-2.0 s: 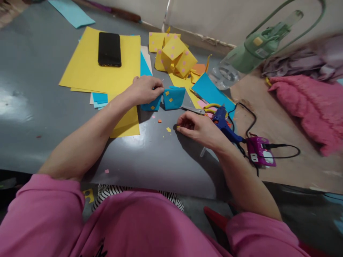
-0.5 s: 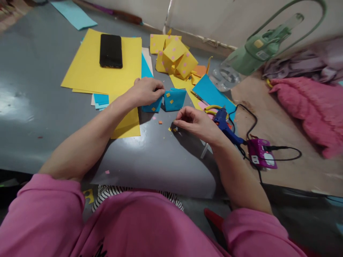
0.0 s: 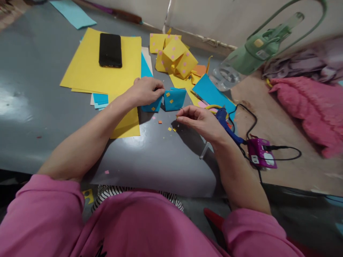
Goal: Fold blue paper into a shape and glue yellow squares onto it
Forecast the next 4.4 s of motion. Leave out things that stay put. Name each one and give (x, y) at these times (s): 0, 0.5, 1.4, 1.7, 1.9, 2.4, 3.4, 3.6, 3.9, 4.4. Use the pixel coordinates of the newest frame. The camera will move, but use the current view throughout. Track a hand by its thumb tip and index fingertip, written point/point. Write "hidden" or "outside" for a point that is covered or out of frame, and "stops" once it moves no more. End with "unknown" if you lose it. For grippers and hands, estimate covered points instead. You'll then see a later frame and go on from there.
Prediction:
folded blue paper shape with yellow squares: (163, 100) (163, 100) (164, 100) (164, 100) (169, 97) (171, 100) (170, 100) stops
tiny yellow paper square: (177, 118) (179, 108) (178, 106) (178, 105) (184, 101) hidden hidden (186, 103) stops
left hand: (161, 90)/(162, 95) (162, 90)/(162, 95) (163, 91)/(164, 96) (163, 90)/(163, 96) (167, 86)/(166, 93) (170, 90)/(168, 97) (169, 89)/(167, 96) stops
right hand: (176, 118)/(178, 117) (180, 108)/(181, 109) (176, 107)/(183, 105) (181, 102)/(190, 100) (189, 97)/(194, 95) (184, 102)/(192, 95) (185, 101)/(191, 94) (191, 97)/(192, 94) (185, 102)/(191, 93) (186, 100)/(192, 92)

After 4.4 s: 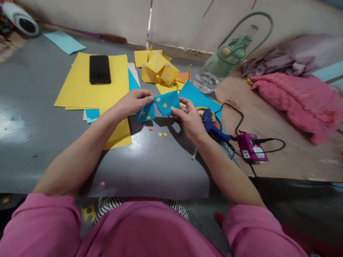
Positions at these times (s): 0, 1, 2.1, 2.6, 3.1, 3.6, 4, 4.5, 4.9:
folded blue paper shape with yellow squares: (157, 105) (165, 74) (159, 89) stops
yellow paper offcut strip: (120, 134) (120, 134) (120, 134) (115, 126) (106, 111) (64, 84) (62, 89) stops
left hand: (154, 97)/(153, 103) (161, 68)/(161, 70) (107, 91)/(113, 93) (111, 107)/(111, 105) (87, 86)/(88, 81) (59, 85)/(38, 64) (124, 106)/(122, 97) (118, 105)/(117, 100) (119, 106)/(116, 102)
right hand: (171, 106)/(176, 99) (162, 120)/(160, 126) (166, 110)/(167, 115) (166, 116)/(165, 118) (171, 117)/(172, 116) (153, 112)/(151, 112) (144, 98)/(141, 98) (126, 102)/(124, 100) (130, 103)/(128, 100)

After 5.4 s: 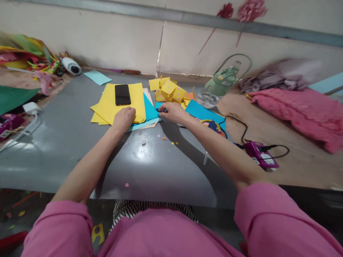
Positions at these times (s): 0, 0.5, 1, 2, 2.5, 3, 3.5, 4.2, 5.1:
large yellow paper sheet: (120, 105) (120, 105) (120, 105) (120, 105) (120, 105) (120, 105) (118, 91) (120, 82) (118, 82)
left hand: (133, 114)/(134, 115) (133, 116)/(134, 117) (138, 121)/(134, 120) (140, 123)/(137, 118) (137, 118)/(136, 120) (133, 113)/(133, 115) (120, 78)/(123, 77) (122, 60)/(126, 60) (114, 53)/(119, 56)
right hand: (161, 113)/(158, 111) (160, 137)/(158, 135) (153, 131)/(152, 129) (154, 133)/(154, 133) (155, 132)/(154, 132) (155, 132)/(154, 132) (155, 131)/(154, 131) (153, 128)/(152, 126) (127, 122)/(126, 114)

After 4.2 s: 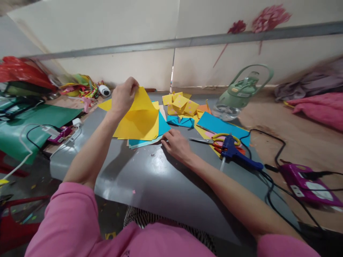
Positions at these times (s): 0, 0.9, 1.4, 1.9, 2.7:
black smartphone: hidden hidden hidden (134, 122) (141, 121)
large yellow paper sheet: (134, 102) (132, 103) (131, 113) (132, 132) (142, 146)
left hand: (135, 87)/(138, 86) (127, 85)/(131, 86) (127, 102)/(129, 103) (136, 134)/(140, 135) (147, 133)/(134, 112)
right hand: (162, 140)/(161, 138) (139, 134)/(140, 127) (135, 129)/(135, 123) unknown

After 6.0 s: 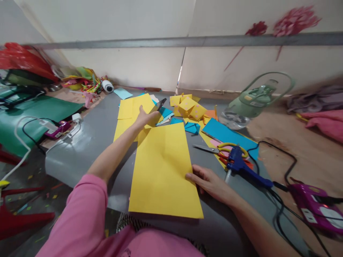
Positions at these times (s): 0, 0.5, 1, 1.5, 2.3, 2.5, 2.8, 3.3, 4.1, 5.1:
black smartphone: (157, 108) (166, 108) stops
large yellow paper sheet: (163, 168) (165, 172) (174, 154) (158, 150) (152, 166) (155, 175) (155, 175) (155, 175) (161, 177) (167, 165)
left hand: (158, 111)/(140, 105) (162, 122)/(151, 108) (158, 142)/(158, 142) (142, 148)/(142, 140) (154, 161)/(156, 162) (151, 129)/(152, 126) (161, 121)/(161, 121) (159, 130)/(157, 124) (147, 213)/(162, 177) (159, 199)/(172, 170)
right hand: (183, 173)/(187, 178) (187, 175)/(189, 181) (200, 155)/(196, 152) (181, 180)/(172, 176) (173, 156)/(171, 163) (160, 132)/(159, 136) (165, 121)/(162, 120) (159, 125)/(162, 120) (182, 229)/(176, 184) (177, 193)/(179, 167)

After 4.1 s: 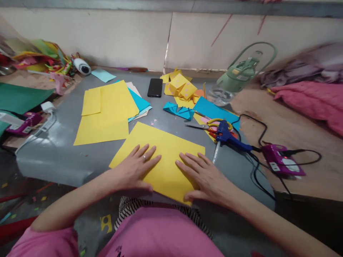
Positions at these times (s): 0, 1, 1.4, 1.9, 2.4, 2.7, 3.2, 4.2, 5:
large yellow paper sheet: (159, 158) (163, 146) (152, 153) (151, 147) (149, 144) (148, 145) (149, 145) (151, 145) (152, 147)
left hand: (149, 192)/(160, 158) (160, 178)/(169, 150) (143, 172)/(159, 162) (140, 169)/(145, 166) (133, 154)/(129, 156) (133, 152)/(129, 158) (132, 149)/(128, 153) (132, 152)/(126, 155) (133, 153)/(127, 155)
right hand: (182, 198)/(174, 162) (176, 170)/(175, 146) (184, 196)/(174, 167) (193, 161)/(190, 161) (190, 154)/(194, 159) (187, 154)/(196, 161) (190, 156)/(195, 162) (196, 158)/(197, 160) (197, 162)/(197, 166)

